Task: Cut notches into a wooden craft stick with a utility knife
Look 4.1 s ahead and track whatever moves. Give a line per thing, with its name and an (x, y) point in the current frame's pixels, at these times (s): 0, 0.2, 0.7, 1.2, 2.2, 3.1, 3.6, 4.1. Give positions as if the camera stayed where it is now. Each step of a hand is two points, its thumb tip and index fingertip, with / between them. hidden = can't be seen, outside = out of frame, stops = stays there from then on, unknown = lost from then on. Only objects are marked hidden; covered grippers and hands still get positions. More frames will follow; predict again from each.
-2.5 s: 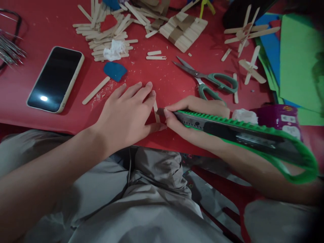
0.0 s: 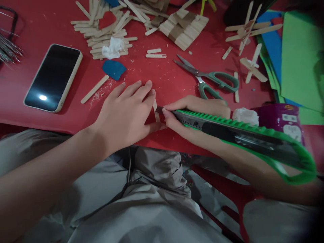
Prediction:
green utility knife: (237, 137) (239, 141) (242, 139) (235, 135) (238, 136) (242, 137) (240, 138) (244, 114)
right hand: (165, 110)/(163, 115) (165, 114)/(162, 120) (167, 113)/(164, 121) (165, 109)/(162, 114) (165, 109)/(165, 116) (168, 110)/(164, 118) (164, 112)/(162, 119) (168, 104)/(168, 108)

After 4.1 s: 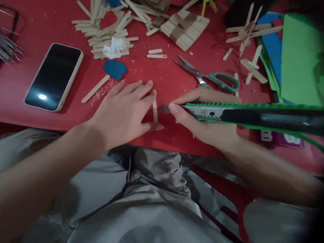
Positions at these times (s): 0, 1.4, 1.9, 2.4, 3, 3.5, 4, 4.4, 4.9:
green utility knife: (245, 115) (223, 118) (225, 122) (223, 116) stops
left hand: (154, 122)/(157, 97) (148, 124)/(158, 99) (149, 125)/(157, 101) (148, 125)/(158, 102) (149, 125)/(158, 101) (152, 125)/(159, 102) (151, 125)/(159, 102) stops
right hand: (169, 104)/(169, 108) (158, 116)/(154, 119) (159, 119)/(154, 126) (157, 116)/(155, 120) (156, 117)/(153, 122) (157, 116)/(154, 120) stops

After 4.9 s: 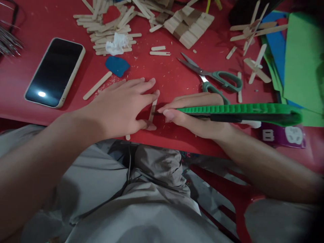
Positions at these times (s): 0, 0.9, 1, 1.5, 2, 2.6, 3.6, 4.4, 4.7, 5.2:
green utility knife: (230, 112) (228, 112) (229, 112) (231, 112) (234, 110) (227, 114) (230, 93) (220, 83) (216, 86) (216, 91)
short wooden craft stick: (153, 111) (153, 111) (153, 111) (153, 111) (153, 110) (153, 111) (150, 104) stops
left hand: (151, 122)/(160, 100) (149, 122)/(159, 99) (149, 123)/(160, 100) (148, 123)/(159, 98) (150, 124)/(160, 99) (150, 123)/(160, 99) (150, 118)/(156, 89) (154, 117)/(153, 88) stops
right hand: (161, 113)/(157, 118) (160, 112)/(157, 118) (161, 112)/(158, 118) (160, 113)/(156, 118) (162, 111)/(157, 115) (159, 115)/(156, 120) (176, 95)/(180, 86) (183, 80)/(191, 94) (180, 82)/(190, 95) (177, 86)/(190, 102)

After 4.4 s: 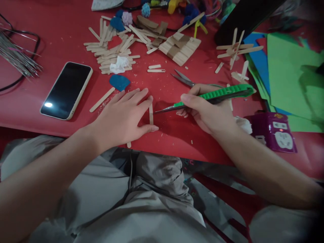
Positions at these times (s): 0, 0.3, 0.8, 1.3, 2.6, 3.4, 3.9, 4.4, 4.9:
green utility knife: (207, 98) (203, 100) (204, 104) hidden (204, 104) stops
right hand: (175, 95)/(184, 106) (173, 97)/(183, 107) (171, 100)/(183, 113) unknown

